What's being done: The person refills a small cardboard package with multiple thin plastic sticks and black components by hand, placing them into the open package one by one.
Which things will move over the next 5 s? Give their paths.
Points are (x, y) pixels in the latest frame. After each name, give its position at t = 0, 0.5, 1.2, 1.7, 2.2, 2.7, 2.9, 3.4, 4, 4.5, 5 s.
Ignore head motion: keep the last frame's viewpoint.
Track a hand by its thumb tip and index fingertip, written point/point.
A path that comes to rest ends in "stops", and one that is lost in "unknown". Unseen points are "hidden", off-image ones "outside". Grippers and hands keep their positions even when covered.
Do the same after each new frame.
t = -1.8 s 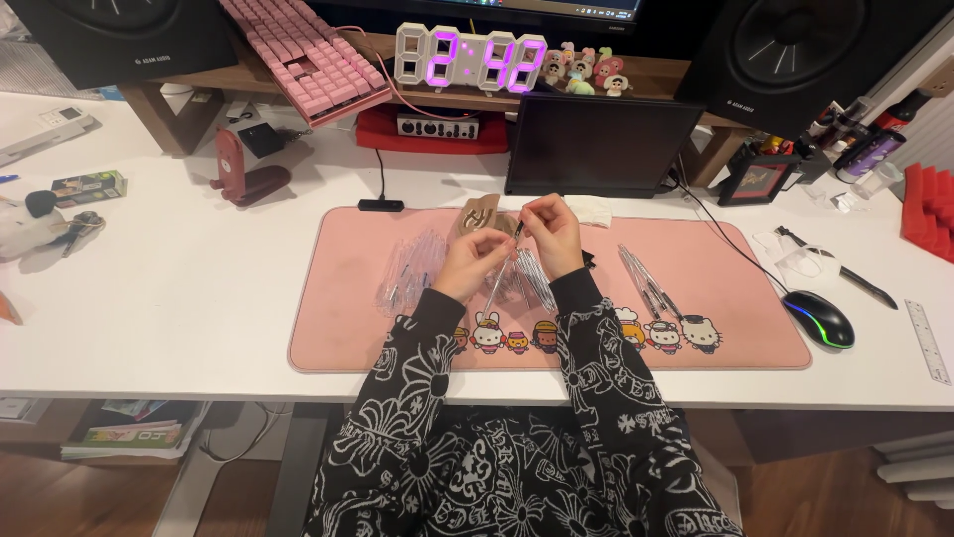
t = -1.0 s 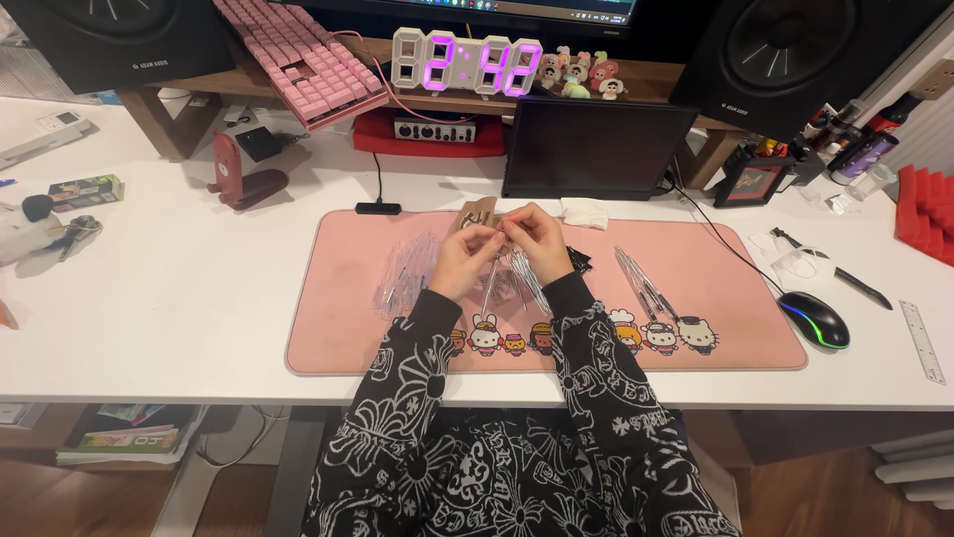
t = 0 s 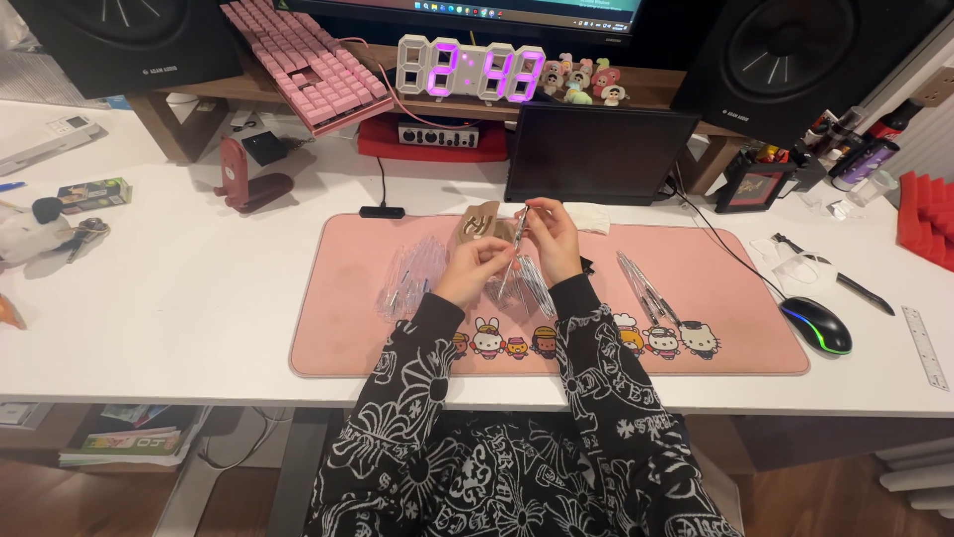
clear pen with ink refill: (511, 255) (510, 254) (507, 254) (521, 232) (513, 218) (463, 218) (469, 224) (481, 232) (483, 225) (488, 228) (489, 242)
black pen end piece: (525, 215) (520, 213) (518, 213) (548, 206) (548, 208) (495, 230) (498, 241) (507, 253) (512, 236) (518, 244) (501, 241)
left hand: (514, 252)/(516, 244) (511, 250)/(511, 243) (510, 248)/(509, 239) (474, 219)/(510, 234) (481, 223)/(497, 218) (445, 209)/(453, 204) (448, 211)/(459, 208) (467, 218)/(478, 218) (463, 214)/(470, 217) (470, 219)/(477, 216) (487, 231)/(502, 236)
right hand: (529, 211)/(529, 201) (513, 226)/(521, 203) (509, 228)/(517, 201) (542, 211)/(554, 187) (537, 209)/(543, 194) (505, 227)/(493, 220) (501, 243)/(491, 224) (517, 262)/(487, 236) (532, 223)/(496, 219) (543, 215)/(497, 225) (524, 218)/(503, 204)

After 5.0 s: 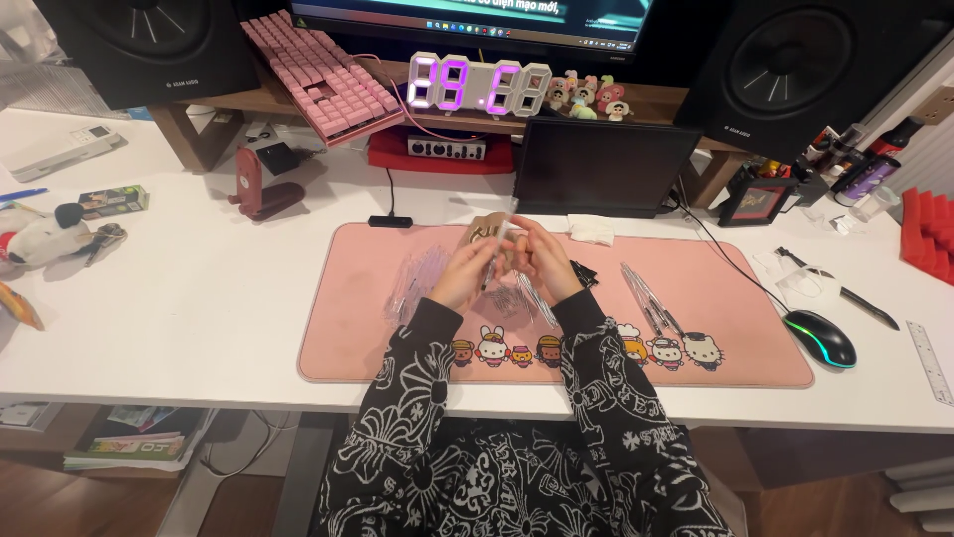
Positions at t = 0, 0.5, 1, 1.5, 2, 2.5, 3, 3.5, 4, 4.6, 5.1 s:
clear pen with ink refill: (496, 251) (524, 232) (497, 234) (496, 263) (511, 242) (487, 231) (500, 263) (529, 229) (484, 237) (508, 247) (495, 232)
black pen end piece: (508, 250) (491, 247) (461, 228) (516, 235) (539, 223) (519, 236) (479, 294) (498, 236) (456, 216) (536, 226) (520, 232)
left hand: (494, 240)/(509, 245) (484, 231)/(502, 235) (483, 232)/(485, 225) (499, 243)/(507, 261) (486, 232)/(505, 244) (476, 230)/(479, 230) (501, 248)/(512, 264) (472, 227)/(494, 232) (477, 230)/(485, 228) (494, 240)/(508, 249) (469, 229)/(476, 224)
right hand: (531, 227)/(510, 214) (541, 222)/(532, 218) (515, 237)/(508, 228) (516, 244)/(501, 234) (538, 225)/(533, 218) (517, 242)/(515, 233) (514, 241)/(501, 235) (549, 222)/(540, 218) (519, 237)/(501, 234) (531, 229)/(524, 233) (530, 232)/(526, 229)

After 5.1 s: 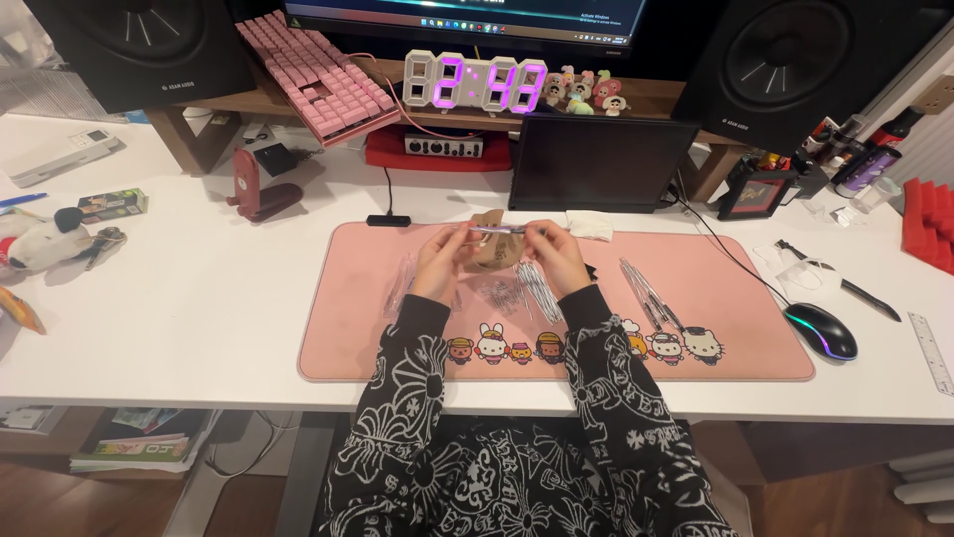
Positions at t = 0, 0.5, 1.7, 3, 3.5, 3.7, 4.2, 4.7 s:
clear pen with ink refill: (492, 230) (546, 262) (629, 276) hidden hidden hidden hidden hidden
black pen end piece: (517, 230) (555, 276) hidden hidden hidden hidden hidden hidden
brown printed pouch: (492, 242) (492, 242) (492, 242) (491, 226) stops
empty translucent pen barrel: hidden hidden hidden hidden (454, 226) (481, 225) (489, 231) (492, 233)
left hand: (466, 228)/(473, 223) (479, 232)/(496, 235) (392, 279)/(381, 281) (387, 271)/(381, 278) (464, 228)/(454, 235) (473, 228)/(476, 234) (489, 235)/(484, 236) (487, 242)/(479, 239)
right hand: (527, 230)/(523, 226) (568, 289)/(568, 281) (621, 288)/(636, 266) (509, 218)/(507, 211) (507, 223)/(510, 221) (498, 222)/(506, 222) (495, 219)/(492, 221) (505, 212)/(501, 212)

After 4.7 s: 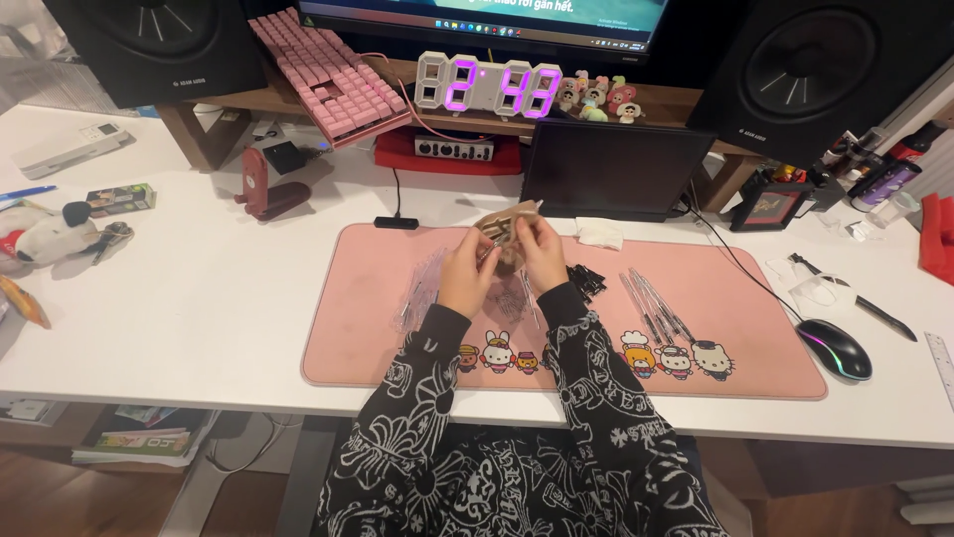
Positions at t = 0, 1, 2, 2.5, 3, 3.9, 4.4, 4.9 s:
empty translucent pen barrel: (504, 240) (514, 232) (515, 223) (518, 233) (515, 239) (519, 222) (500, 245) (495, 242)
right hand: (518, 219)/(513, 218) (521, 217)/(515, 210) (510, 223)/(505, 217) (527, 215)/(521, 209) (528, 216)/(523, 213) (515, 223)/(509, 218) (537, 211)/(531, 205) (533, 212)/(526, 207)

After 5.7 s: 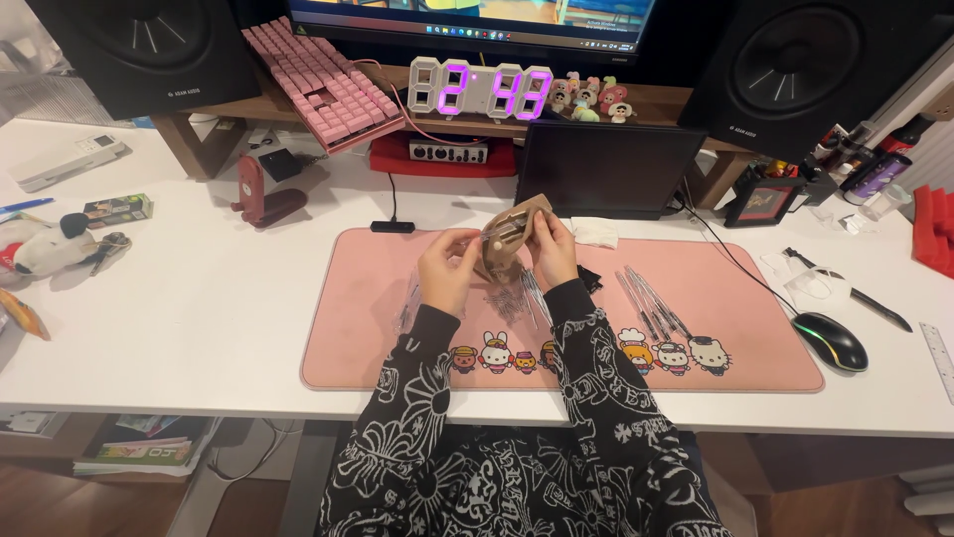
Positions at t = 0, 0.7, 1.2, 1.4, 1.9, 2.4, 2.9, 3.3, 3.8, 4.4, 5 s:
empty translucent pen barrel: (486, 237) (489, 236) (487, 236) (489, 233) (467, 228) (501, 244) (498, 242) (497, 244) stops
left hand: (477, 240)/(478, 231) (485, 245)/(485, 235) (482, 240)/(482, 238) (483, 241)/(483, 230) (475, 223)/(476, 220) (503, 247)/(503, 254) (495, 242)/(498, 251) (493, 243)/(501, 257) (497, 241)/(499, 265) (499, 252)/(496, 248) (500, 252)/(500, 250)
right hand: (535, 210)/(530, 199) (539, 211)/(535, 201) (536, 212)/(531, 203) (532, 213)/(526, 205) (528, 216)/(524, 211) (518, 217)/(511, 214) (505, 225)/(501, 221) (508, 225)/(502, 222) (513, 224)/(503, 220) (521, 216)/(514, 213) (524, 216)/(518, 212)

